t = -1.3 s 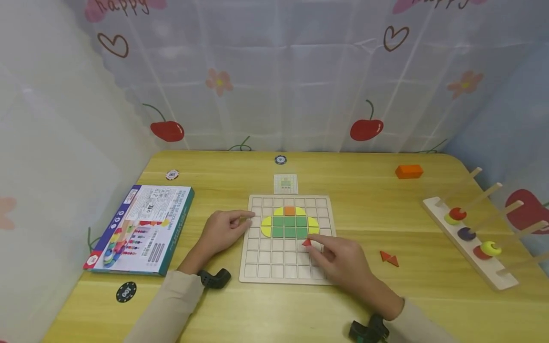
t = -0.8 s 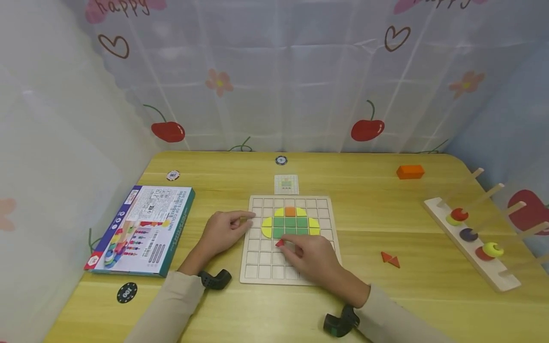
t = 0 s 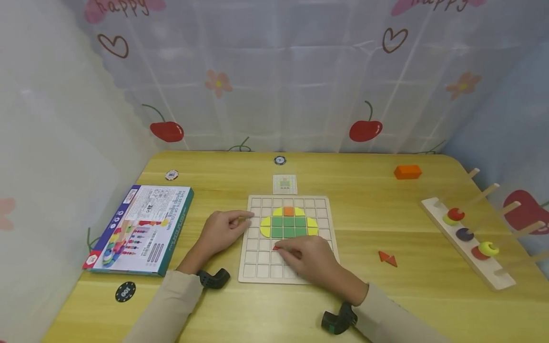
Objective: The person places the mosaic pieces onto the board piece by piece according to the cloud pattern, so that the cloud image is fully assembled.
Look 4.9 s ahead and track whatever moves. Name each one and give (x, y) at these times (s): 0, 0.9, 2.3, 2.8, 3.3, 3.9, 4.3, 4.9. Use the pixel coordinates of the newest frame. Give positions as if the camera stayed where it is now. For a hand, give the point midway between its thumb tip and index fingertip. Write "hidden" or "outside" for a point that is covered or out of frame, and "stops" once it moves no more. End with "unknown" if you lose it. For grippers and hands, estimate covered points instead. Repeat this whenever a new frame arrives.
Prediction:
red triangle mosaic piece: (392, 261) hidden (388, 259) (357, 243) (292, 243) stops
right hand: (279, 248) (361, 252) (391, 260) (358, 245) (293, 244) (288, 246) (289, 247) (332, 235)

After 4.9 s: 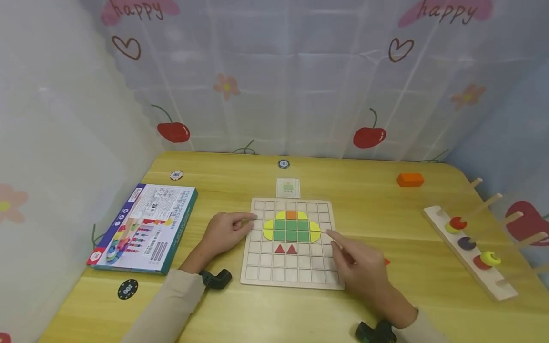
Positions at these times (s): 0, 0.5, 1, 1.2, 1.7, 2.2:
red triangle mosaic piece: (387, 262) (387, 262) (383, 260) (383, 260) (351, 257) hidden
right hand: (335, 239) (388, 261) (385, 261) (383, 260) (350, 259) unknown

